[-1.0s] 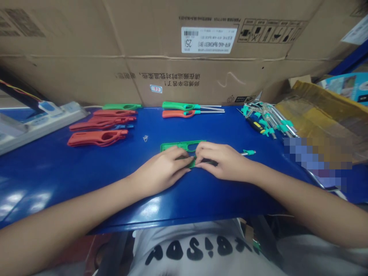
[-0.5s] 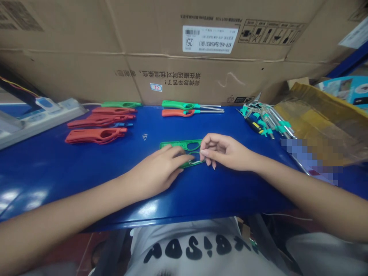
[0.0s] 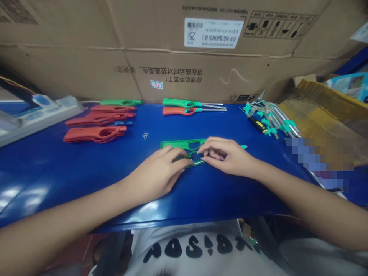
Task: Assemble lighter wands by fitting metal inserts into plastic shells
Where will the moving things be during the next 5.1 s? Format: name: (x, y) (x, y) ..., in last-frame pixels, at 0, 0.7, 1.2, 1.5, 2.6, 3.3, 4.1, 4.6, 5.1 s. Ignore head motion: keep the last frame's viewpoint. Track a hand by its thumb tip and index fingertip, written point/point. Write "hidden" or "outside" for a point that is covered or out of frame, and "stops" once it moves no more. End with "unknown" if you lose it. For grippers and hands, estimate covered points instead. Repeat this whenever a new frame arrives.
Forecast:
metal wand with teal tip: (241, 147) (239, 147) (239, 147) (239, 147) (239, 147) (243, 147) (243, 150) (247, 154) (228, 157)
right hand: (203, 158)/(199, 157) (206, 161)/(201, 164) (205, 161)/(200, 165) (207, 160)/(202, 164) (203, 162)/(195, 160) (207, 159)/(195, 155) (204, 163)/(202, 160) (204, 164)/(203, 165) (238, 120)/(227, 114)

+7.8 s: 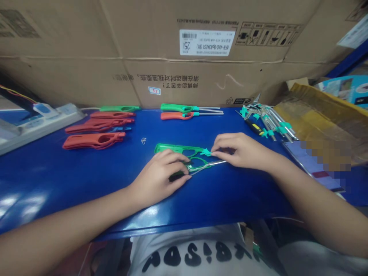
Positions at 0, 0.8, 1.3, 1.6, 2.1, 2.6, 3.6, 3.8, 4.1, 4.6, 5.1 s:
metal wand with teal tip: (218, 163) (218, 163) (218, 163) (218, 163) (218, 163) (218, 163) (218, 163) (218, 163) (218, 163) (213, 162) (208, 162)
teal plastic trigger: (206, 153) (194, 164) (192, 164) (193, 165) (192, 166) (193, 164) (194, 166) (193, 166) stops
left hand: (189, 175)/(188, 176) (188, 173)/(188, 163) (189, 173)/(189, 164) (189, 172)/(189, 164) (188, 173)/(194, 160) (187, 178)/(194, 166) (187, 176)/(193, 173) stops
right hand: (214, 154)/(213, 156) (202, 164)/(202, 167) (201, 166)/(203, 168) (201, 165)/(202, 169) (204, 167)/(203, 169) (203, 172)/(197, 170) (209, 169)/(205, 170) (208, 168)/(205, 170) (207, 169)/(204, 170) (208, 174)/(202, 170) (207, 178)/(199, 174)

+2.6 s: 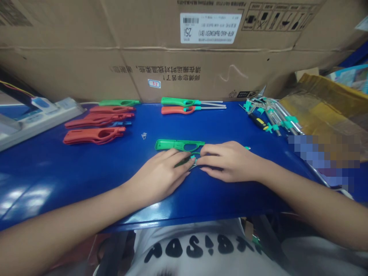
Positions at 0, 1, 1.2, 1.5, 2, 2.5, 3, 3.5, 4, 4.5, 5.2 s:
metal wand with teal tip: (247, 149) (247, 149) (247, 149) (247, 149) (227, 153) (210, 157) (210, 157) (211, 156) (212, 155) (213, 155) (226, 151)
left hand: (188, 173)/(196, 162) (188, 171)/(194, 168) (188, 171)/(193, 169) (187, 171)/(193, 168) (187, 169)/(192, 168) (187, 170)/(192, 168) (188, 170)/(193, 169) (188, 170)/(193, 168) (189, 171)/(193, 168) (191, 172)/(195, 169) (185, 175)/(188, 168)
right hand: (205, 167)/(199, 165) (210, 164)/(207, 165) (209, 164)/(206, 165) (209, 164)/(206, 165) (209, 169)/(203, 165) (208, 173)/(200, 169) (207, 171)/(201, 167) (208, 173)/(199, 169) (206, 174)/(198, 168) (205, 173)/(199, 168) (228, 126)/(224, 122)

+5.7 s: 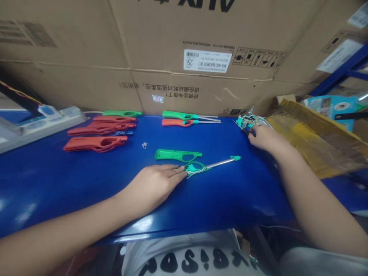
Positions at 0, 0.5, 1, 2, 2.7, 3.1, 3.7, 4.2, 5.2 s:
green lighter shell half (base): (191, 169) (192, 165) (186, 166) (188, 166) (188, 167) (186, 167) (177, 169) (184, 167) (186, 165)
clear lighter fuel insert: hidden hidden hidden hidden hidden (254, 125) (179, 159) (179, 156) (169, 166)
left hand: (179, 182)/(187, 177) (182, 175)/(191, 166) (183, 176)/(182, 153) (177, 172)/(184, 165) (176, 173)/(185, 164) (177, 172)/(185, 163) (183, 153)/(184, 159) (182, 152)/(188, 166) (173, 158)/(161, 178)
right hand: (249, 135)/(248, 134) (242, 133)/(245, 132) (267, 141)/(255, 136) (248, 129)/(240, 128) (250, 133)/(249, 135) (249, 130)/(247, 126) (192, 180)/(186, 171) (195, 171)/(192, 173) (194, 170)/(196, 169)

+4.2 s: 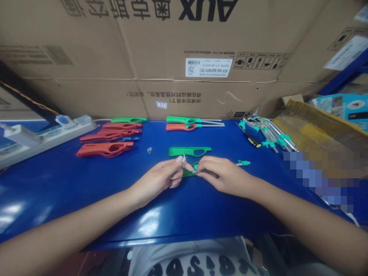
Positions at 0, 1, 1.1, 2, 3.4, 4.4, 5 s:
clear lighter fuel insert: (183, 161) (173, 171) (174, 168) (178, 174) stops
left hand: (186, 157)/(192, 171) (177, 163)/(166, 182) (177, 161)/(169, 179) (191, 176)/(190, 179) (193, 179)/(191, 181) stops

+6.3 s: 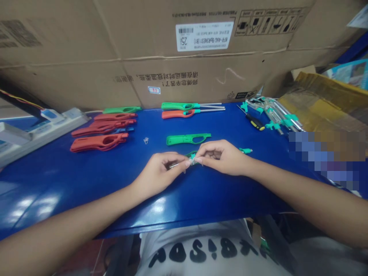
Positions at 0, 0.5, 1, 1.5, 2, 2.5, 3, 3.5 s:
green lighter shell half (base): (189, 156) (189, 156) (189, 156) (189, 158) (189, 159) (187, 160) (185, 161) (183, 161)
left hand: (192, 163)/(192, 167) (193, 163)/(192, 168) (193, 163)/(193, 169) (186, 163)/(191, 158) (184, 163)/(182, 162) (180, 163)/(184, 161) (176, 165)/(180, 163) (175, 166)/(179, 165)
right hand: (196, 161)/(197, 163) (196, 162)/(199, 161) (194, 162)/(200, 160) (196, 155)/(194, 155) (197, 153)/(194, 153) (197, 154)/(194, 154) (198, 166)/(187, 156) (199, 170)/(187, 161)

